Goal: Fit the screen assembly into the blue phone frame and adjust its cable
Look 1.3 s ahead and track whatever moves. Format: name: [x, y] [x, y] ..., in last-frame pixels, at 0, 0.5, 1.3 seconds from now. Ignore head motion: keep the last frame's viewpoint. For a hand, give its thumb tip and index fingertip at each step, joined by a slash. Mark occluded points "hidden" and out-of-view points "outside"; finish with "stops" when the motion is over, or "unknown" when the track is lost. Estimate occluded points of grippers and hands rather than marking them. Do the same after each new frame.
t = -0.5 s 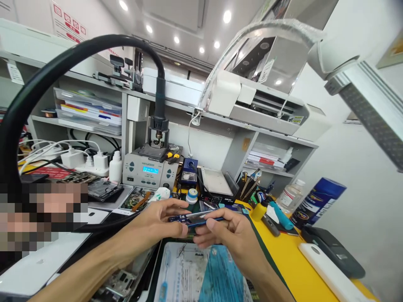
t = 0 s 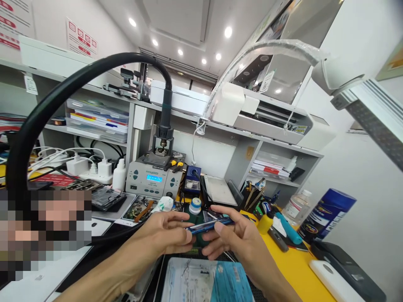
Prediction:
right hand: [213, 219]/[208, 208] [226, 270]/[222, 274] [209, 267]/[204, 272]

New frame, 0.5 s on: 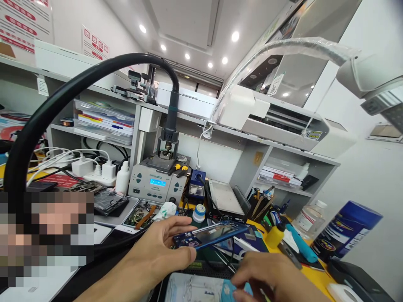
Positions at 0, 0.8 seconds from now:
right hand: [234, 295]/[230, 299] [213, 285]/[208, 291]

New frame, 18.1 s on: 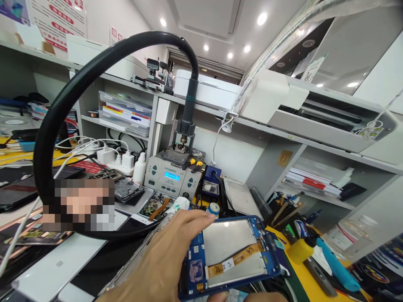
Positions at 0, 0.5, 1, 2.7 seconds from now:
blue phone frame with screen assembly and orange flex cable: [230, 254] [228, 253] [229, 267] outside
left hand: [191, 237]/[215, 217] [192, 241]/[217, 216] [209, 299]/[221, 230] [149, 181]/[147, 173]

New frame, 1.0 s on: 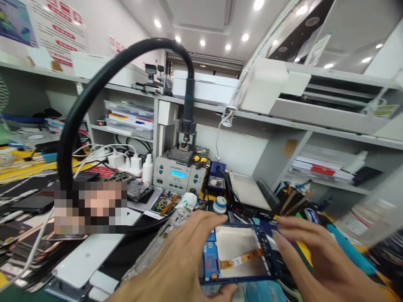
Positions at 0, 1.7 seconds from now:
blue phone frame with screen assembly and orange flex cable: [238, 253] [239, 297]
left hand: [221, 283]/[227, 219] [159, 181]/[156, 174]

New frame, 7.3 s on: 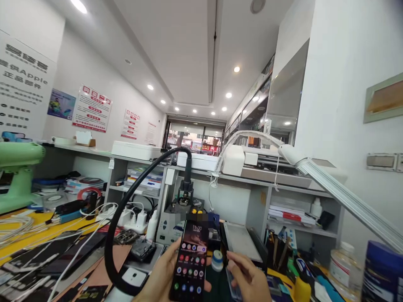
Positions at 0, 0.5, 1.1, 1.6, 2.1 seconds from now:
right hand: [228, 254]/[224, 252] [199, 235]/[200, 238] [202, 251]/[198, 246] [194, 260]/[194, 247] [212, 242]/[210, 242]

